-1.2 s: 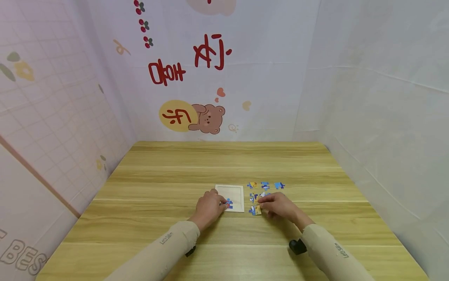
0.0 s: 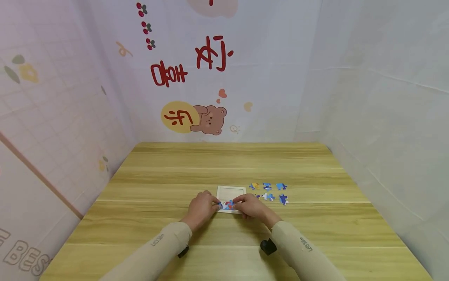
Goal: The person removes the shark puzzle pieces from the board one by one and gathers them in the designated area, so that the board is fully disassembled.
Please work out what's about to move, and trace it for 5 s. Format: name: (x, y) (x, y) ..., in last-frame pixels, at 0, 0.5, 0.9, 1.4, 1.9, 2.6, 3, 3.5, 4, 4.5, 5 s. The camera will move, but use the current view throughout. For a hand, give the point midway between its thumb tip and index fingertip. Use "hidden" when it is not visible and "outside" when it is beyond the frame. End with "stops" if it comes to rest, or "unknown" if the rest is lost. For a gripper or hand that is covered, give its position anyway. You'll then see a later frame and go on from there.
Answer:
blue and red puzzle piece: (231, 205) (230, 205) (232, 204) (240, 202) (255, 202) (272, 209) stops
right hand: (232, 207) (231, 208) (232, 205) (239, 203) (255, 203) (272, 211) (271, 209) (270, 206) (233, 205) (225, 208) (224, 208)

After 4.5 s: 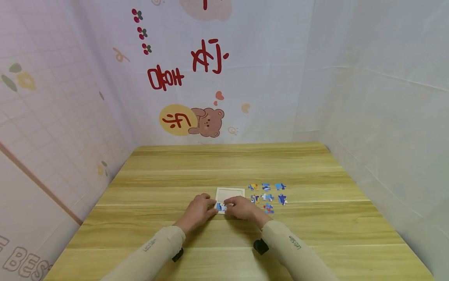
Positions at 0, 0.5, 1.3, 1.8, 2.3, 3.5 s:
blue and white puzzle piece: (221, 207) (221, 206) (225, 204) (247, 201) (264, 200) (282, 212)
right hand: (224, 209) (223, 209) (228, 205) (250, 201) (268, 201) (287, 213)

